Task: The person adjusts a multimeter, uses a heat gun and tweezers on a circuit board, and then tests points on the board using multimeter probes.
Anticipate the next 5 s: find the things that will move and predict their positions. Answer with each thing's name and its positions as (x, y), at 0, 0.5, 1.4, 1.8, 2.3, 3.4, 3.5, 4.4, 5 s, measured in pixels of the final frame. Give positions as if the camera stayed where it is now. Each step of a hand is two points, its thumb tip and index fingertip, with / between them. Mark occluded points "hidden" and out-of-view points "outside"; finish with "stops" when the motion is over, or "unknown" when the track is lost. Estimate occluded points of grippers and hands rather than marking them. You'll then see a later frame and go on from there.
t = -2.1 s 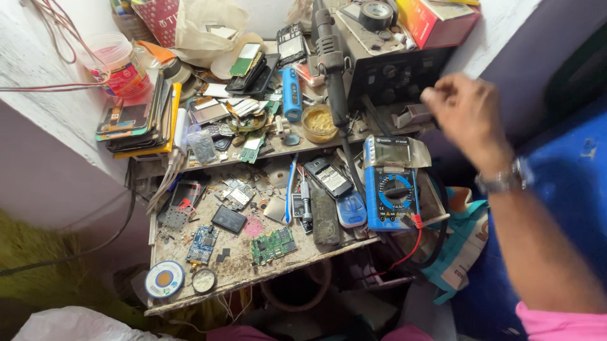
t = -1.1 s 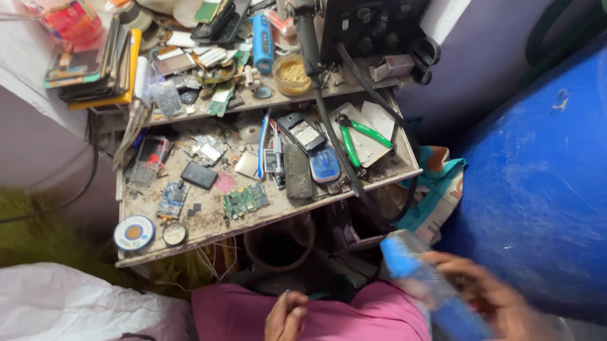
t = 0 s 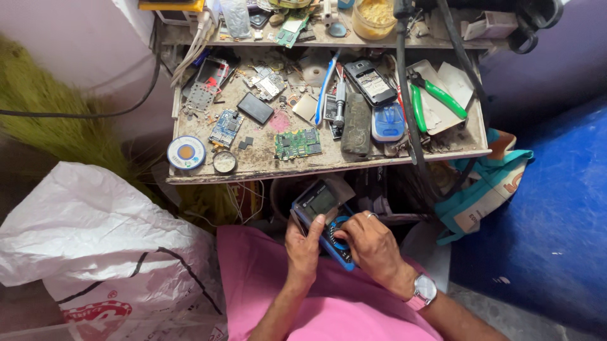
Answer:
blue digital multimeter: (327, 224) (325, 221) (385, 185) (342, 206) (330, 223) (450, 215) (464, 222) (485, 165) (491, 153)
metal tweezers: hidden hidden (336, 242) hidden hidden hidden hidden (312, 240) (188, 196)
left hand: (320, 217)/(315, 208) (302, 219)/(304, 215) (351, 251)/(345, 245) (339, 250)/(337, 231) (325, 250)/(316, 228) (440, 247)/(430, 197) (452, 259)/(442, 201) (325, 247)/(328, 233) (165, 189)/(210, 174)
right hand: (337, 232)/(346, 232) (343, 244)/(360, 210) (403, 181)/(395, 181) (362, 210)/(341, 215) (353, 288)/(343, 261) (471, 254)/(450, 226) (473, 250)/(464, 227) (484, 166)/(495, 170) outside

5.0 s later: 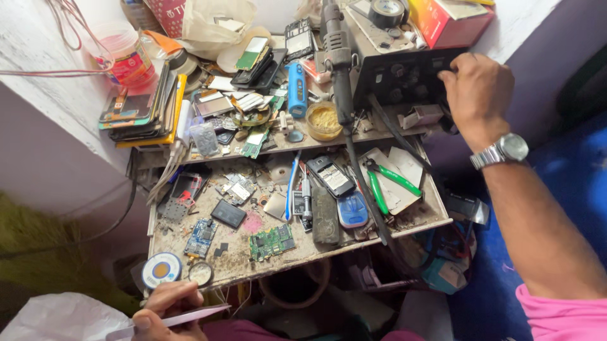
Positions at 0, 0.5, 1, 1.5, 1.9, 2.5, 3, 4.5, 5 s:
black and grey heat gun: (339, 59) (339, 59) (339, 59) (339, 59) (341, 62) (332, 79) (338, 248) (255, 188) (254, 189)
metal tweezers: (171, 321) (198, 311) (206, 306) (204, 307) (218, 336) (256, 326) hidden outside outside
left hand: (146, 320)/(192, 290) (172, 310)/(211, 286) (187, 301)/(218, 282) (184, 301)/(219, 285) (197, 332)/(233, 305) (276, 312)/(285, 291) (349, 275)/(355, 271) (221, 340)/outside (223, 338)/outside
right hand: (442, 73)/(452, 72) (424, 84)/(436, 87) (391, 106)/(404, 97) (390, 109)/(402, 97) (335, 106)/(359, 92) (340, 125)/(353, 106) outside/(368, 337) (213, 186)/(228, 164) (215, 186)/(230, 166)

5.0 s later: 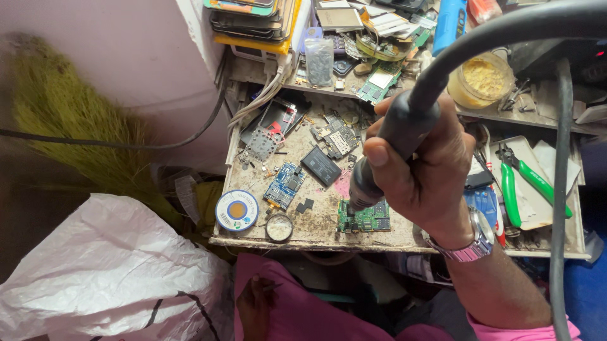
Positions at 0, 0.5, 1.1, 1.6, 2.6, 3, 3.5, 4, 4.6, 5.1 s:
black and grey heat gun: (387, 152) (394, 152) (388, 152) (395, 156) (391, 151) (383, 154) (385, 153) (390, 152) (392, 153) (401, 151)
metal tweezers: (268, 287) (268, 285) (267, 283) (262, 287) (266, 286) (267, 287) (267, 285) (266, 288) (257, 278) (308, 268)
left hand: (254, 276)/(271, 284) (255, 274)/(271, 282) (253, 274)/(269, 281) (252, 273)/(268, 280) (255, 273)/(270, 278) (255, 274)/(271, 280) (255, 271)/(272, 282) (251, 277)/(268, 283) (284, 277)/(275, 261) (336, 246)/(316, 240)
right hand: (371, 141)/(393, 115) (380, 142)/(402, 114) (375, 137)/(394, 115) (380, 141)/(400, 114) (373, 143)/(391, 118) (373, 146)/(393, 120) (371, 146)/(390, 124) (376, 141)/(395, 121) (383, 140)/(400, 114) (394, 141)/(412, 114)

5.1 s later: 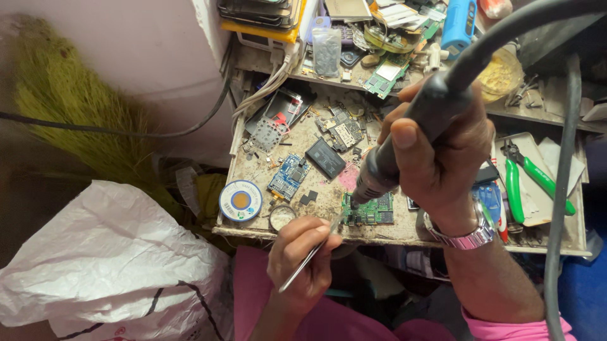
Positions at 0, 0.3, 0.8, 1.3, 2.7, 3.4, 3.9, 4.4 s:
black and grey heat gun: (406, 140) (412, 138) (411, 137) (412, 137) (414, 135) (416, 135) (417, 134) (423, 133)
metal tweezers: (309, 256) (302, 245) (305, 240) (306, 239) (317, 233) (325, 232) stops
left hand: (338, 235)/(318, 228) (332, 231)/(311, 225) (329, 229)/(311, 224) (331, 227)/(313, 223) (340, 223)/(326, 218) (346, 222)/(334, 217) stops
right hand: (400, 126)/(419, 100) (407, 126)/(424, 98) (403, 126)/(419, 100) (396, 127)/(416, 105) (401, 124)/(420, 104) (406, 122)/(423, 96) (407, 123)/(424, 101) (416, 118)/(431, 97)

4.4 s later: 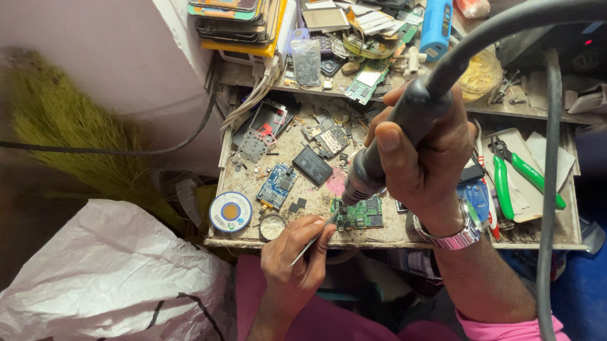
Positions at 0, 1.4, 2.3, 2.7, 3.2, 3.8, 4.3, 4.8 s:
black and grey heat gun: (393, 140) (413, 137) (403, 140) (409, 138) outside outside outside outside
metal tweezers: (314, 239) (327, 238) (328, 239) (316, 244) (279, 269) (276, 321) (279, 327) (288, 318)
left hand: (334, 228)/(321, 224) (345, 230)/(331, 225) (346, 230)/(332, 225) (335, 233)/(318, 231) (299, 260)/(280, 257) (278, 320)/(265, 319) (287, 321)/(277, 320) (293, 314)/(281, 313)
right hand: (382, 127)/(399, 104) (413, 118)/(420, 100) (395, 126)/(412, 104) (409, 118)/(419, 97) outside outside outside outside

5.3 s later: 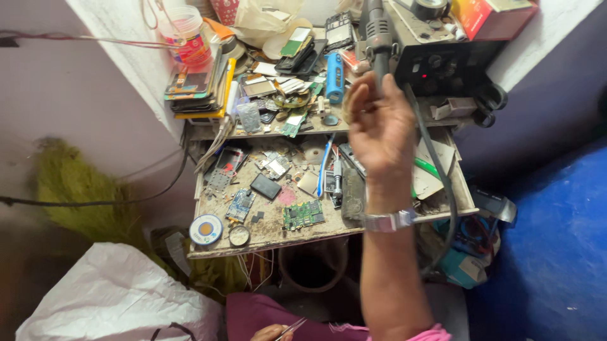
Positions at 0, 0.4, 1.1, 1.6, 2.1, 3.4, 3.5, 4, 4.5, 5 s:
black and grey heat gun: (378, 40) (379, 55) stops
metal tweezers: (289, 330) (290, 322) (267, 319) (251, 241) (338, 266) (363, 234) (369, 227) (379, 241) (349, 221) (338, 224)
left hand: (284, 326)/(272, 326) (289, 320)/(275, 320) (276, 316)/(271, 309) (261, 237)/(245, 225) (324, 275)/(323, 267) (279, 242)/(267, 220) (292, 233)/(278, 204) (274, 270)/(271, 260) (299, 309)/(299, 299) (293, 317)/(292, 307)
right hand: (398, 84)/(384, 80) (461, 94)/(492, 65) (446, 106)/(462, 78) (371, 296)/(360, 279) (352, 293)/(343, 272) (381, 253)/(388, 250) (391, 250)/(398, 247) (382, 248)/(382, 235) (354, 234)/(356, 223) (338, 242)/(340, 222)

